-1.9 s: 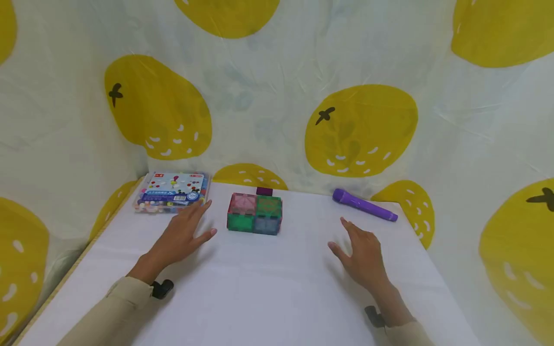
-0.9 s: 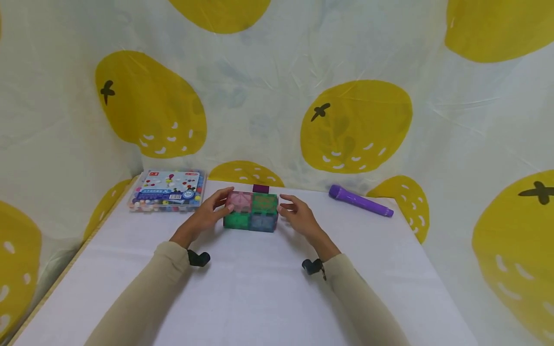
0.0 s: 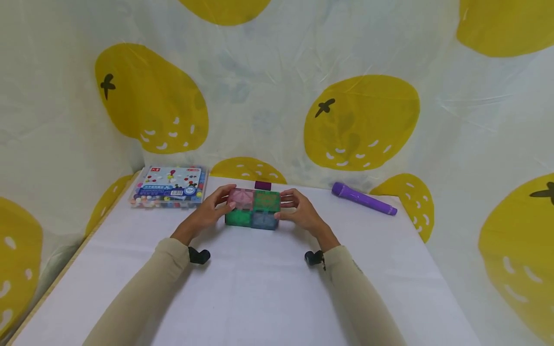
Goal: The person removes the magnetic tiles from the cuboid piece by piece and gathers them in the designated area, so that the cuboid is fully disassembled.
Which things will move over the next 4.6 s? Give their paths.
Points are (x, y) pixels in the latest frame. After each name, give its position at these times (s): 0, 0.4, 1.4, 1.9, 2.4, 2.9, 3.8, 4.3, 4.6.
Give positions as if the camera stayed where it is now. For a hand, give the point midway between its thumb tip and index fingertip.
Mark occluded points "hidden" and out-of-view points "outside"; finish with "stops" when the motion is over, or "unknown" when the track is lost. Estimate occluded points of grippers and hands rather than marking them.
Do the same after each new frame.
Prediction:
pink square magnetic tile: (280, 210) (280, 211) (302, 210) (321, 205) (323, 206) stops
right hand: (282, 205) (284, 207) (314, 209) (335, 204) (337, 207) (326, 203) (283, 199) (284, 196) (288, 192)

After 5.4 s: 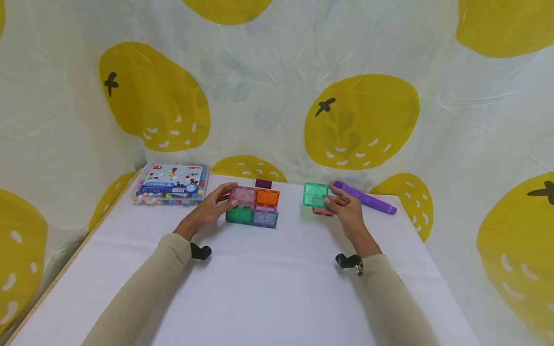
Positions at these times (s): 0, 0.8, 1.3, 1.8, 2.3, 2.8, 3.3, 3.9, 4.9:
green square magnetic tile: (315, 195) (354, 206) (357, 211) stops
blue square magnetic tile: (265, 218) (265, 218) (265, 218) (265, 218) (265, 218) (266, 218) (266, 221) (291, 216) (356, 217)
right hand: (334, 193) (374, 205) (377, 209) (357, 201) (303, 207) (280, 216) (280, 219) (309, 212) (378, 216)

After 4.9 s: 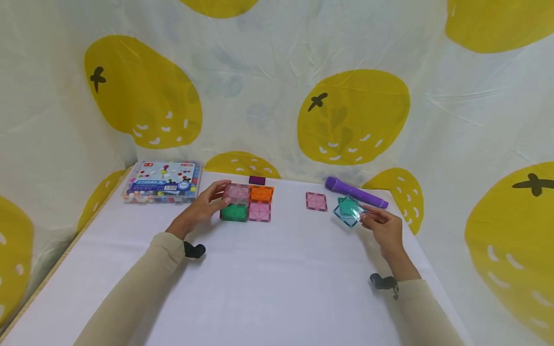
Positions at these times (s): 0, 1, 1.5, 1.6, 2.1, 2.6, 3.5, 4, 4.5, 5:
blue square magnetic tile: (349, 212) (386, 218) (383, 221) stops
orange square magnetic tile: (261, 193) (261, 193) (261, 193) (261, 193) (261, 193) (261, 193) (261, 195) (269, 188) (290, 197) (315, 219)
right hand: (370, 211) (407, 224) (387, 211) (375, 209) (319, 202) (285, 192) (274, 188) (286, 186) (309, 196) (336, 218)

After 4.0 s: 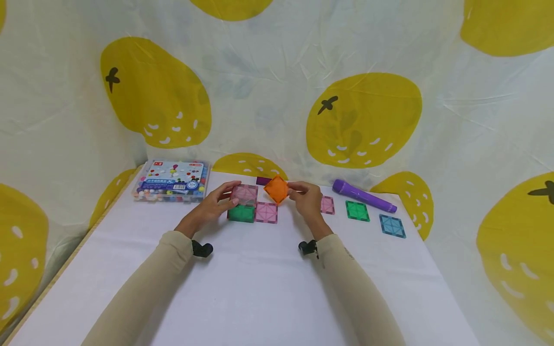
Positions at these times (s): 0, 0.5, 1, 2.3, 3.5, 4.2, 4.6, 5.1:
orange square magnetic tile: (277, 189) (299, 198) (323, 221) (329, 233) stops
pink square magnetic tile: (267, 213) (267, 213) (267, 213) (267, 213) (270, 211) (299, 214) (325, 221) (352, 229)
right hand: (294, 188) (317, 199) (344, 221) (286, 211) (275, 214) (304, 217) (331, 222) (357, 231)

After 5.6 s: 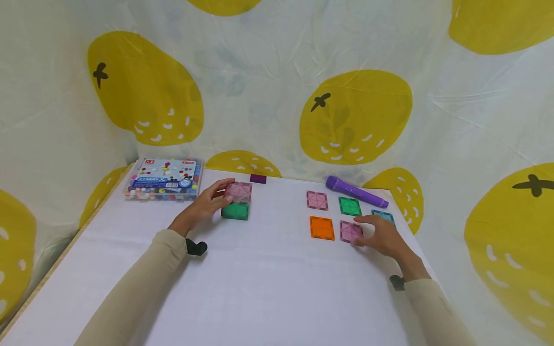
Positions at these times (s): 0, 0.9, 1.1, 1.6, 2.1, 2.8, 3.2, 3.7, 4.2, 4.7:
pink square magnetic tile: (238, 191) (238, 191) (238, 191) (239, 193) (237, 191) (254, 188) (280, 191) (316, 201) (354, 217) (383, 233)
right hand: (359, 231) (282, 203) (264, 197) (253, 192) (252, 190) (271, 184) (296, 187) (334, 199) (374, 216) (402, 233)

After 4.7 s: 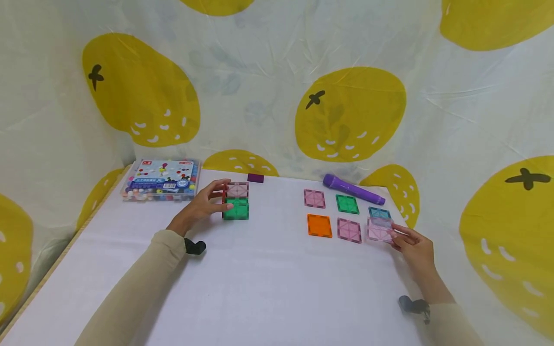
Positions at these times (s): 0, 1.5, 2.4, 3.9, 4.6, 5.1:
pink square magnetic tile: (380, 229) (387, 241) stops
green square magnetic tile: (235, 210) (235, 210) (236, 210) (290, 232) (321, 254) (321, 256)
right hand: (398, 229) (325, 205) (253, 207) (308, 223) (341, 242) (342, 238)

